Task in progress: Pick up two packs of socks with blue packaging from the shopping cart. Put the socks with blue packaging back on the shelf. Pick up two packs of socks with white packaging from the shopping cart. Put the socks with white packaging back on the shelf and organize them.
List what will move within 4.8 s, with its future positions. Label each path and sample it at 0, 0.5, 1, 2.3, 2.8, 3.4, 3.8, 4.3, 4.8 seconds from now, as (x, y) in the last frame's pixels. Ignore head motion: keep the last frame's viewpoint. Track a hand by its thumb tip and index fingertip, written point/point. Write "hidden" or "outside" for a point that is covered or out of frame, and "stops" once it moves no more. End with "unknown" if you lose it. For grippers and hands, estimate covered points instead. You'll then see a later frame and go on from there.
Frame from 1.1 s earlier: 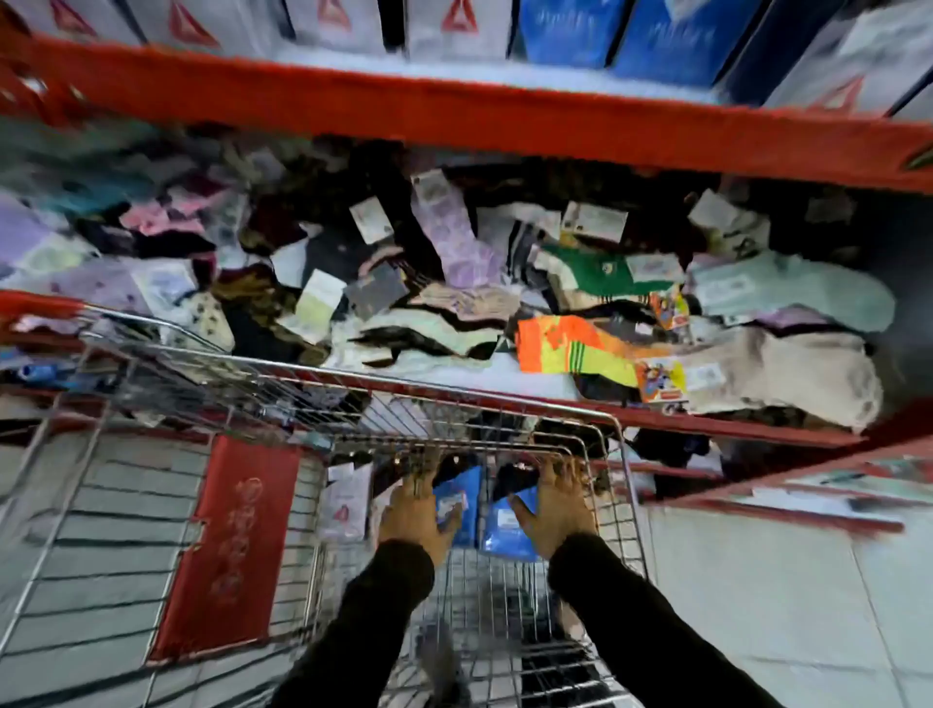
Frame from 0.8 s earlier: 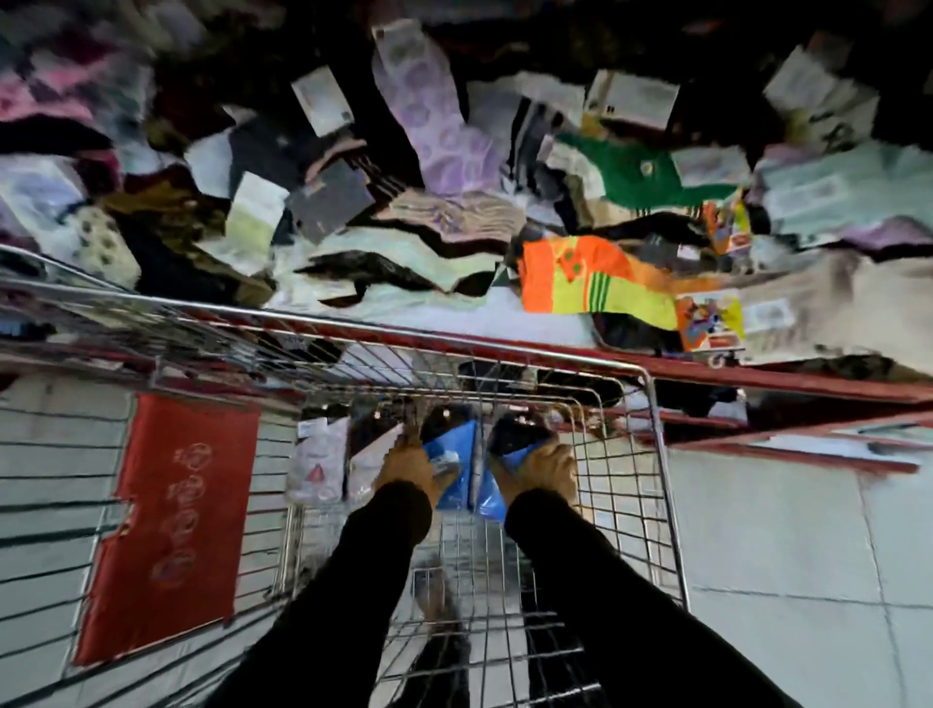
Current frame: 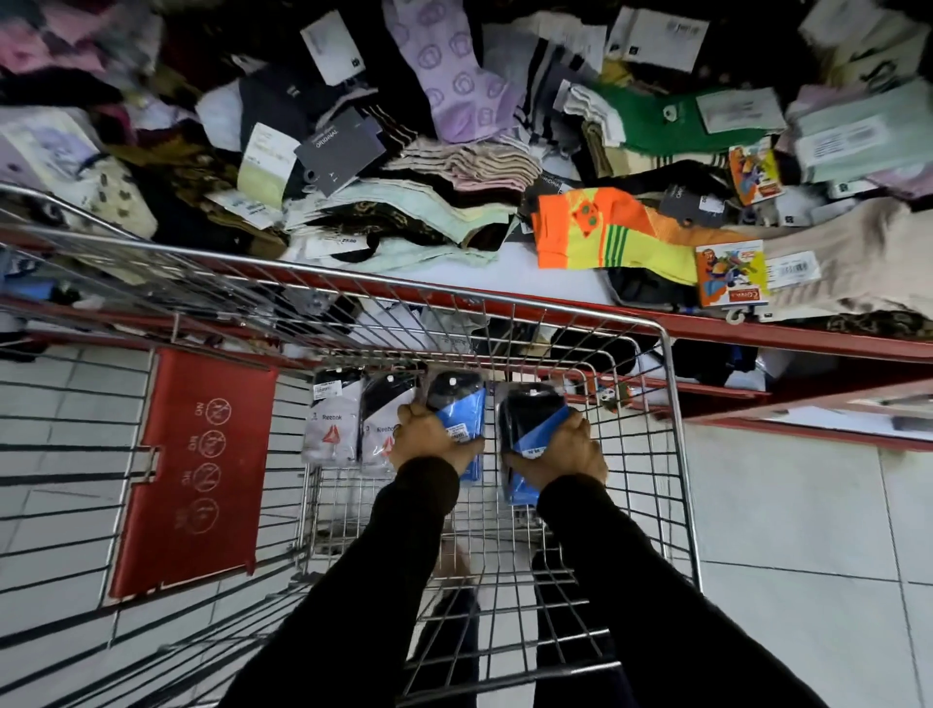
blue sock pack: (456, 420) (414, 338) hidden outside stops
blue sock pack: (534, 438) (598, 345) hidden outside stops
white Reebok sock pack: (332, 419) (332, 419) (332, 419) (332, 419) (339, 405) (342, 408) (283, 350) hidden hidden
white Reebok sock pack: (386, 419) (386, 419) (386, 419) (386, 419) (383, 407) (406, 408) (399, 366) hidden hidden
left hand: (486, 441)/(422, 415) (465, 401)/(342, 326) unknown
right hand: (502, 457)/(572, 421) (531, 411)/(682, 324) unknown

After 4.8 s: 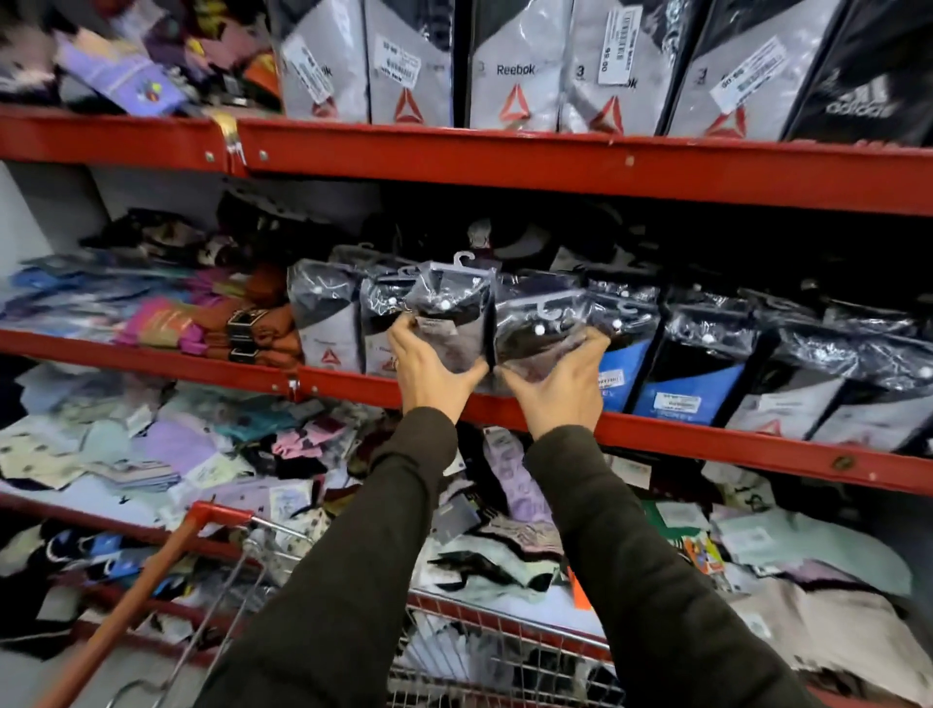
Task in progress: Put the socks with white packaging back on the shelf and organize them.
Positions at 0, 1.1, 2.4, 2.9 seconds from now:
white Reebok sock pack: (449, 321) (463, 328) (466, 339) (466, 339)
left hand: (484, 362)/(417, 322) (476, 375)/(482, 285) (605, 355)/(633, 292) (614, 370)/(633, 292)
right hand: (495, 370)/(583, 336) (526, 358)/(519, 291) (665, 393)/(686, 300) (664, 396)/(689, 300)

